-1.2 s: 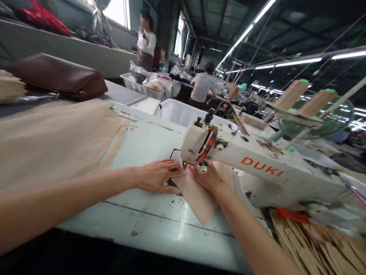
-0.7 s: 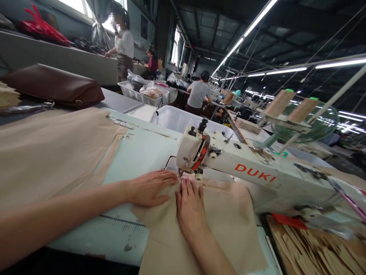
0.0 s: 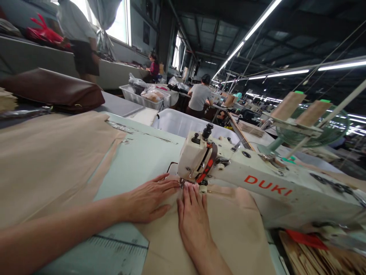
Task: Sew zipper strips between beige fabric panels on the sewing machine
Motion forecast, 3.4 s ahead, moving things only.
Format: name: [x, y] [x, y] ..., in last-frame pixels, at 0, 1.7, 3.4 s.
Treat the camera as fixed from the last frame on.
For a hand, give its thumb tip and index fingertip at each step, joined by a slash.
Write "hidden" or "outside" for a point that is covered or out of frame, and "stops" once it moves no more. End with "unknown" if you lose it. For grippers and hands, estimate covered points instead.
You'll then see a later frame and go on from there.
beige panel with sewn-in zipper: [203, 233] [177, 261] [178, 268]
left hand: [169, 208]/[185, 192] [158, 203]/[160, 206] [135, 268]/[161, 239]
right hand: [181, 199]/[184, 185] [237, 226]/[235, 228] outside

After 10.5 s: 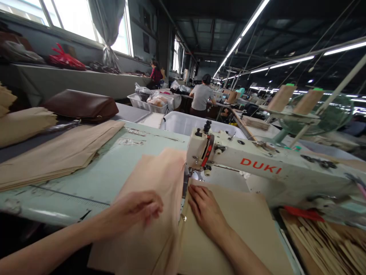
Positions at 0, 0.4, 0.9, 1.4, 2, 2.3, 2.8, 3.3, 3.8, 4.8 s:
beige rectangular fabric with zipper strip: [232, 233] [235, 236] [235, 235] [238, 227] [233, 223] [235, 231] [233, 229] [232, 227] [236, 232] [232, 210]
beige fabric panel with slit: [146, 214] [148, 220] [152, 219] [162, 212] [160, 209] [162, 213] [158, 215] [157, 214] [157, 215] [162, 193]
left hand: [160, 203]/[163, 211] [180, 178]/[183, 173] [173, 204]/[179, 189] [186, 198]/[194, 188] [188, 183]/[188, 184] [187, 188]/[191, 179] [185, 193]/[192, 184] [187, 198]/[193, 187] [188, 203]/[194, 187] [188, 200]/[195, 181]
right hand: [193, 200]/[188, 188] [191, 204]/[188, 188] [191, 204]/[188, 189] [193, 206]/[187, 192] [198, 207]/[188, 189] [197, 205]/[186, 191] [197, 205]/[188, 190] [197, 199]/[189, 191] [202, 182]/[202, 181] [200, 187]/[191, 179]

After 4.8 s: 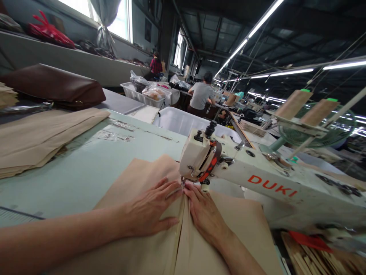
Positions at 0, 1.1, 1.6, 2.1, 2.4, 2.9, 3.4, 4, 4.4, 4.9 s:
beige rectangular fabric with zipper strip: [230, 237] [236, 264] outside outside outside outside outside outside outside outside
beige fabric panel with slit: [140, 218] [131, 244] [124, 260] [137, 235] [129, 249] [123, 247] [127, 244] [126, 243] [126, 241] [127, 246]
left hand: [176, 219]/[187, 193] outside/[172, 232] outside outside outside outside/[160, 260] outside/[162, 264] outside/[162, 262] outside/[162, 268] outside
right hand: [192, 201]/[183, 190] [202, 235]/[195, 219] outside outside outside outside outside outside outside outside

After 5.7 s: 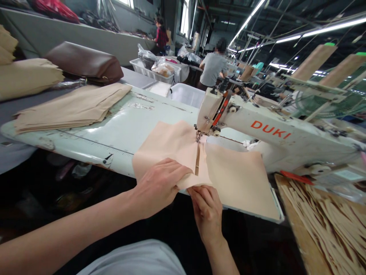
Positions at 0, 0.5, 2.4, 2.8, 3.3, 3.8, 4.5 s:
beige rectangular fabric with zipper strip: [234, 178] [237, 179] [233, 160] [234, 154] [235, 160] [236, 155] [234, 147]
beige fabric panel with slit: [170, 154] [171, 163] [168, 151] [170, 145] [169, 148] [173, 142] [177, 130]
left hand: [176, 180]/[193, 179] [181, 196]/[193, 195] unknown
right hand: [196, 194]/[188, 190] [200, 205]/[192, 200] [203, 157]/[194, 148] [202, 146]/[199, 144] [203, 141]/[201, 141] [206, 147]/[199, 144] [210, 147]/[202, 145]

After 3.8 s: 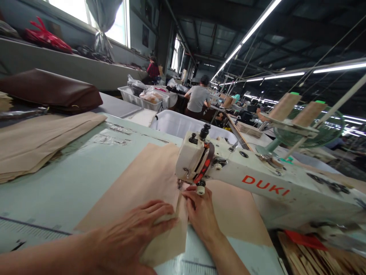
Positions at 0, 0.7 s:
beige rectangular fabric with zipper strip: [229, 212] [224, 199]
beige fabric panel with slit: [143, 199] [152, 176]
left hand: outside/[178, 224] [166, 238]/[186, 196]

